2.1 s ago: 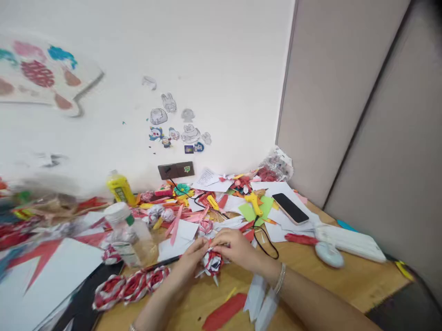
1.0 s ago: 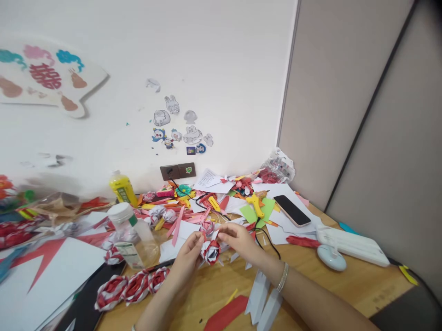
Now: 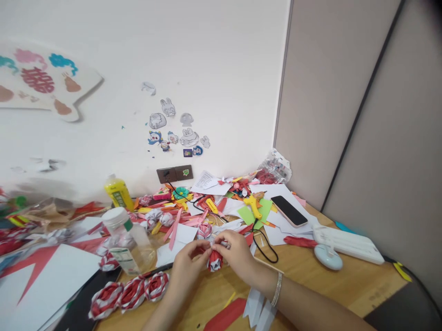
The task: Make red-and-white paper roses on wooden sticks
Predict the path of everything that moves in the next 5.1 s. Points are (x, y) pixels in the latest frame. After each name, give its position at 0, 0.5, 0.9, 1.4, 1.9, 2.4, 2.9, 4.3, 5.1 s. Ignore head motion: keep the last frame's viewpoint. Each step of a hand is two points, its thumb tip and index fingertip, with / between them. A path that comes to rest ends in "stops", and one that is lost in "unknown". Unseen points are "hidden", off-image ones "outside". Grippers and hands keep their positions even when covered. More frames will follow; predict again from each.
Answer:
red-and-white paper rose with loose strip ends: (215, 259) (214, 256) (215, 257) (213, 258) (213, 261) (214, 269) (217, 273) (210, 251) (209, 253)
left hand: (212, 248)/(211, 247) (210, 250)/(207, 250) (210, 252)/(208, 251) (209, 251)/(208, 249) (209, 253)/(206, 252) (212, 255)/(209, 261) (217, 258)/(213, 263) (216, 256)/(212, 233) (206, 257)/(211, 238)
right hand: (214, 246)/(214, 245) (212, 248)/(210, 246) (211, 249)/(214, 251) (212, 250)/(215, 254) (210, 253)/(214, 253) (209, 255)/(213, 250) (213, 261)/(216, 253) (212, 238)/(218, 238) (213, 244)/(207, 249)

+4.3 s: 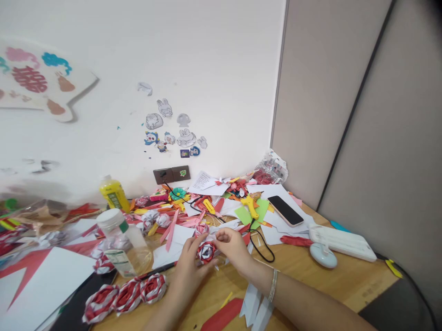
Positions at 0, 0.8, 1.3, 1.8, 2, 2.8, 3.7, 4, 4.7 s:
left hand: (213, 257)/(209, 234) (203, 258)/(208, 239) (204, 251)/(202, 236) (211, 255)/(205, 238) (211, 255)/(205, 233) (215, 261)/(208, 239) (210, 251)/(212, 241) (206, 250)/(208, 249) (207, 250)/(209, 256)
right hand: (209, 239)/(215, 239) (210, 245)/(203, 250) (209, 244)/(199, 242) (209, 252)/(207, 243) (212, 242)/(211, 232) (209, 246)/(208, 241) (211, 243)/(208, 240) (210, 245)/(209, 243) (210, 248)/(212, 251)

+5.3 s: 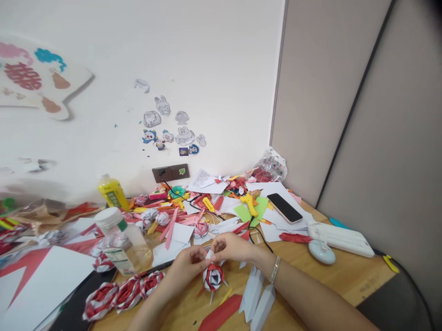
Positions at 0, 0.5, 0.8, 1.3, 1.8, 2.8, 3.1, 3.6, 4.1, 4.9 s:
red-and-white paper rose with loose strip ends: (213, 276) (211, 271) (212, 273) (211, 253) (204, 248) (206, 249) (210, 251) (210, 249) (211, 241) (209, 253)
left hand: (215, 258)/(208, 263) (210, 255)/(205, 262) (213, 260)/(212, 264) (213, 265)/(213, 240) (208, 254)/(207, 237) (212, 256)/(208, 237) (213, 260)/(210, 233) (215, 261)/(211, 232) (211, 254)/(209, 233) (206, 249)/(209, 254)
right hand: (210, 262)/(211, 255) (210, 262)/(211, 256) (215, 261)/(211, 261) (216, 242)/(212, 241) (217, 241)/(201, 242) (211, 235)/(214, 235) (210, 237)/(211, 235) (211, 236)/(208, 233) (214, 235)/(210, 229) (208, 250)/(210, 248)

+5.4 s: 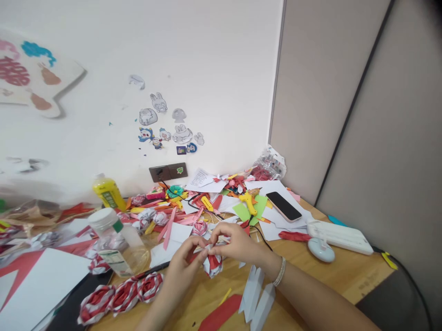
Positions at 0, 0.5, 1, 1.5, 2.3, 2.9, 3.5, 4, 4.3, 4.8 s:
red-and-white paper rose with loose strip ends: (213, 263) (216, 273) (215, 271) (212, 272) (211, 277) (212, 258) (209, 257) (199, 245) (200, 247) (196, 253)
left hand: (207, 248)/(206, 251) (213, 254)/(207, 261) (211, 254)/(207, 260) (212, 258)/(207, 258) (211, 260)/(208, 267) (217, 269)/(216, 243) (214, 264)/(212, 247) (207, 250)/(201, 231) (206, 251)/(203, 232) (208, 253)/(196, 229)
right hand: (207, 254)/(212, 246) (209, 262)/(213, 253) (211, 261)/(213, 252) (210, 259)/(208, 255) (215, 261)/(213, 261) (215, 246)/(214, 245) (213, 250)/(208, 256) (207, 252)/(203, 236) (206, 256)/(203, 238) (204, 260)/(200, 243)

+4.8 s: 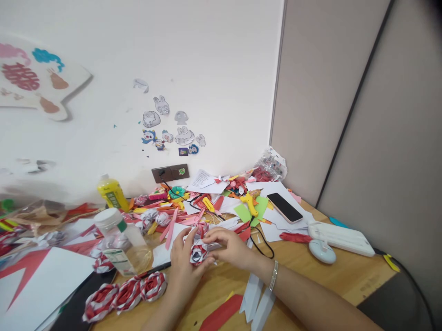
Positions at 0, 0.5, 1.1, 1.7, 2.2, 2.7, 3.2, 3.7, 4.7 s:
red-and-white paper rose with loose strip ends: (198, 253) (195, 250) (188, 245) (200, 251) (202, 254) stops
thin wooden stick: hidden hidden (213, 246) (230, 240) (234, 243) (241, 244) (240, 249) (233, 241) (233, 242)
left hand: (210, 253)/(198, 229) (205, 247)/(200, 244) (199, 244)/(188, 228) (206, 253)/(203, 237) (201, 252)/(189, 225) stops
right hand: (206, 259)/(202, 243) (207, 257)/(199, 243) (219, 241)/(215, 241) (211, 242)/(204, 240) (208, 243)/(208, 245) (211, 244)/(211, 247) (213, 247)/(212, 250) (208, 245)/(211, 246) (211, 245)/(207, 242)

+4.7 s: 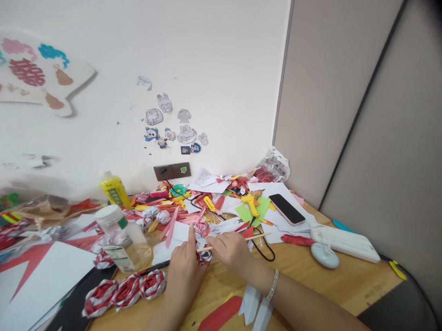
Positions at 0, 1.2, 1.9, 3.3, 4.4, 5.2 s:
red-and-white paper rose with loose strip ends: (204, 254) (202, 251) (201, 237) (205, 245) stops
left hand: (199, 253)/(191, 224) (205, 249)/(195, 230) (206, 244)/(199, 227) (206, 249)/(206, 232) stops
right hand: (211, 245)/(207, 241) (216, 243)/(205, 237) (220, 231)/(214, 235) (215, 235)/(215, 241) stops

